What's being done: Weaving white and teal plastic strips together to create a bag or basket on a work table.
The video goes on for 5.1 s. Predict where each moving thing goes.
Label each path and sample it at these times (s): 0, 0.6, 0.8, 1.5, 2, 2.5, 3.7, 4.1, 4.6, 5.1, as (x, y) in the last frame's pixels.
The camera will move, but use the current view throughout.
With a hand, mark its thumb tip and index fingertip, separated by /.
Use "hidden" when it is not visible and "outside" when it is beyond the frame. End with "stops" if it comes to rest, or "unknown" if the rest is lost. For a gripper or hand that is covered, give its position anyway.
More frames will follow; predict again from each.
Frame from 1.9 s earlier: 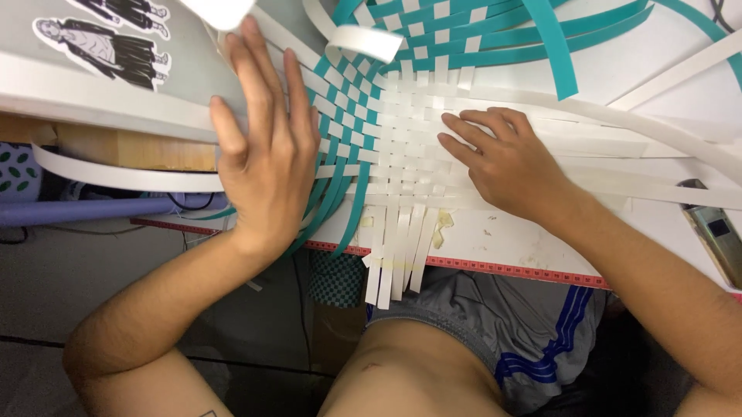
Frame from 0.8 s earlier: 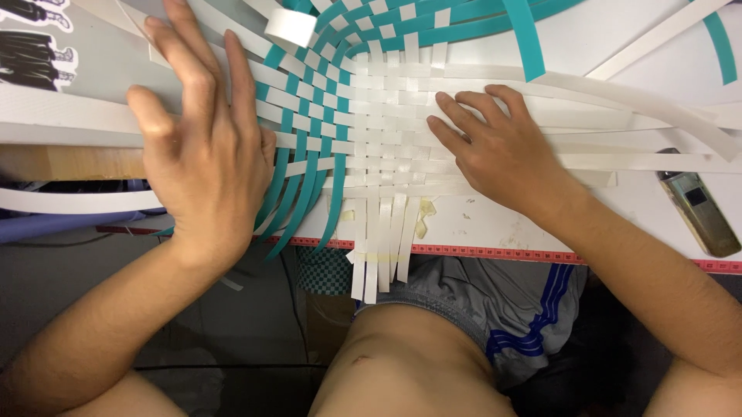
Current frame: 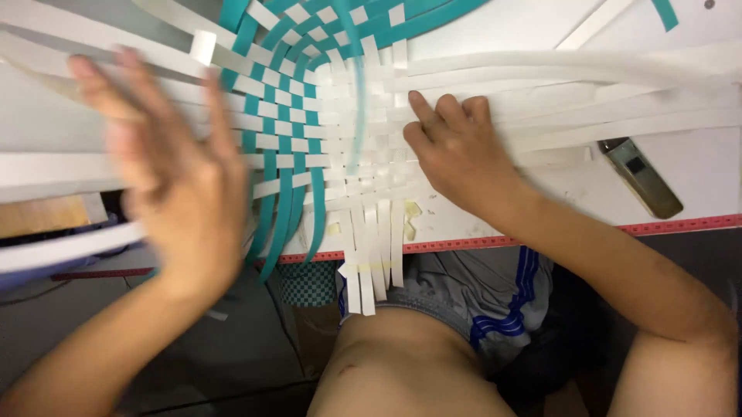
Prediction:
left hand: (204, 96)/(186, 63) (387, 114)/(382, 60) (387, 117)/(382, 64) (390, 113)/(384, 60) (389, 112)/(384, 60) (387, 114)/(383, 60) (363, 110)/(376, 67) (175, 110)/(204, 40) (54, 123)/(15, 32) (58, 123)/(32, 53)
right hand: (444, 138)/(429, 140) (449, 128)/(433, 143) (485, 153)/(451, 139) (576, 148)/(556, 115) (617, 141)/(604, 127) (636, 137)/(630, 134) (426, 152)/(403, 131) (417, 154)/(390, 124) stops

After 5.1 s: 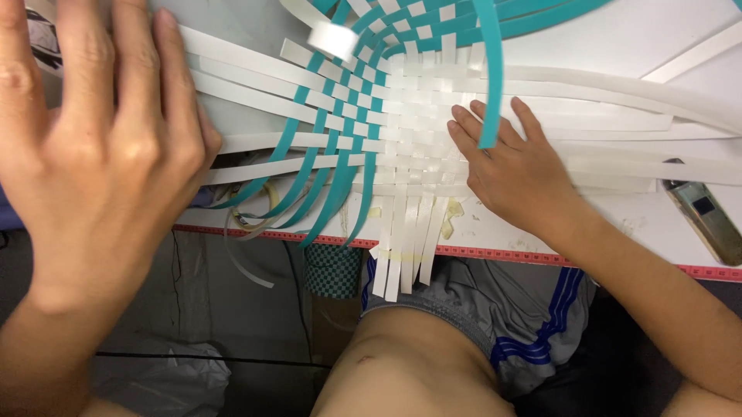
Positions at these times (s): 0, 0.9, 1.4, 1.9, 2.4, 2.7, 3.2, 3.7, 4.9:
left hand: (169, 78)/(157, 13) (176, 100)/(161, 14) unknown
right hand: (474, 162)/(452, 126) (463, 133)/(418, 109) (531, 143)/(477, 111) (540, 178)/(487, 118) (524, 159)/(487, 113) (538, 172)/(517, 120) (601, 183)/(578, 127) (633, 188)/(635, 132) (439, 167)/(428, 133)

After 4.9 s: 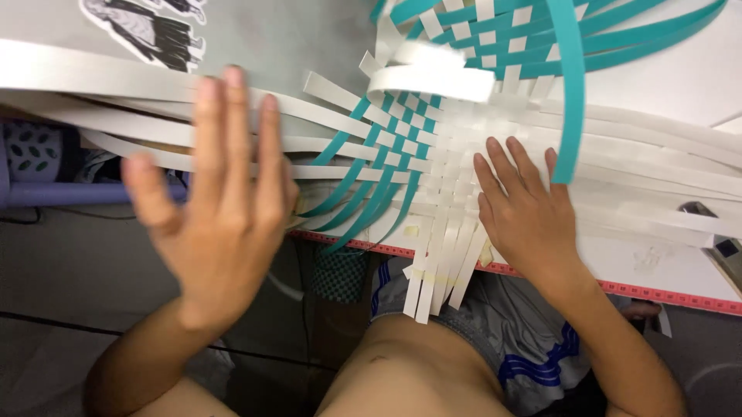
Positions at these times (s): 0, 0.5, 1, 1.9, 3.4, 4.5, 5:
left hand: (268, 125)/(261, 87) (226, 128)/(221, 81) unknown
right hand: (483, 191)/(478, 158) (496, 189)/(486, 171) (513, 211)/(519, 194) (562, 217)/(569, 197) (701, 209)/(704, 216) (494, 196)/(493, 165) (493, 194)/(493, 165)

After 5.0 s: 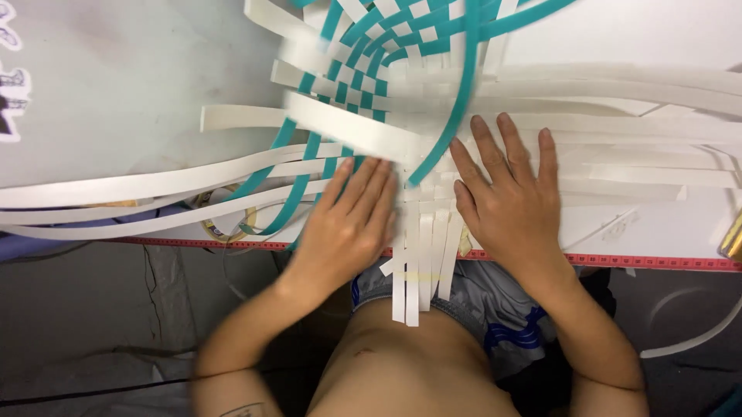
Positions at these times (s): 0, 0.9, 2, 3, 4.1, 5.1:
white and teal woven basket: (392, 122) (391, 121) (387, 116) (400, 114) (345, 125) (349, 127)
left hand: (384, 196)/(400, 173) (283, 237)/(259, 218) (369, 177)/(353, 214) (389, 171)/(385, 183) (202, 243)/(191, 240) (199, 213)/(171, 213)
right hand: (457, 176)/(453, 145) (448, 178)/(437, 152) (420, 183)/(413, 123) (410, 174)/(419, 135) (361, 180)/(360, 101) (361, 175)/(351, 103)

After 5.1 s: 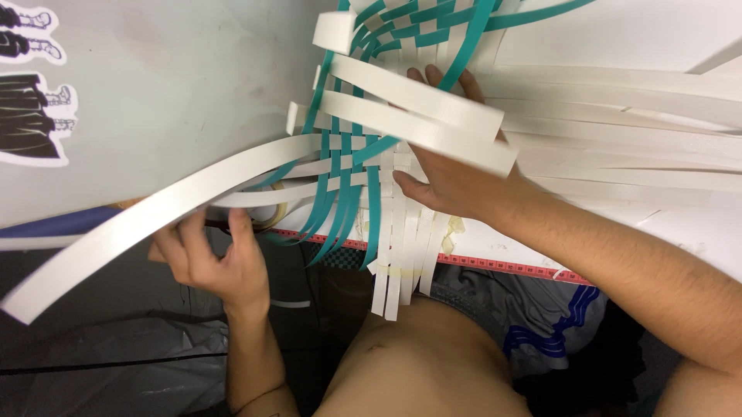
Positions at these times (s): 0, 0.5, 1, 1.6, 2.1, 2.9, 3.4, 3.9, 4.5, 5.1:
left hand: (231, 202)/(205, 200) (250, 198)/(232, 205) (323, 186)/(322, 190) (317, 182)/(319, 173) (317, 177)/(309, 168) (325, 162)/(318, 144) (329, 155)/(306, 137) (337, 173)/(316, 188) (331, 154)/(325, 209) (332, 146)/(331, 207)
right hand: (392, 170)/(386, 96) (395, 170)/(398, 94) (398, 173)/(415, 116) (387, 159)/(359, 122) (366, 165)/(319, 148) (370, 155)/(346, 109) (381, 174)/(358, 108) (380, 161)/(359, 115) (377, 173)/(359, 99) (380, 152)/(368, 93)

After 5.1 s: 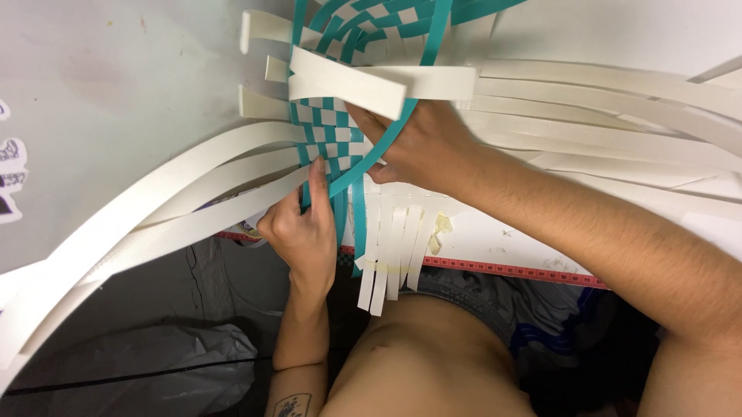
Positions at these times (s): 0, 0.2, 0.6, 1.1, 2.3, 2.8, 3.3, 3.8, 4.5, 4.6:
left hand: (316, 158)/(319, 220) (323, 173)/(319, 170) (321, 173)/(322, 177) (316, 173)/(322, 201) (335, 209)/(331, 236) (337, 220)/(326, 218) (336, 207)/(304, 241) (337, 206)/(306, 237) (342, 204)/(328, 227) (341, 206)/(338, 223)
right hand: (368, 159)/(349, 102) (379, 164)/(345, 102) (369, 163)/(342, 102) (376, 156)/(367, 148) (373, 189)/(371, 183) (373, 187)/(375, 192) (372, 181)/(358, 181) (390, 162)/(371, 165) (364, 193)/(355, 196) (364, 192)/(354, 193)

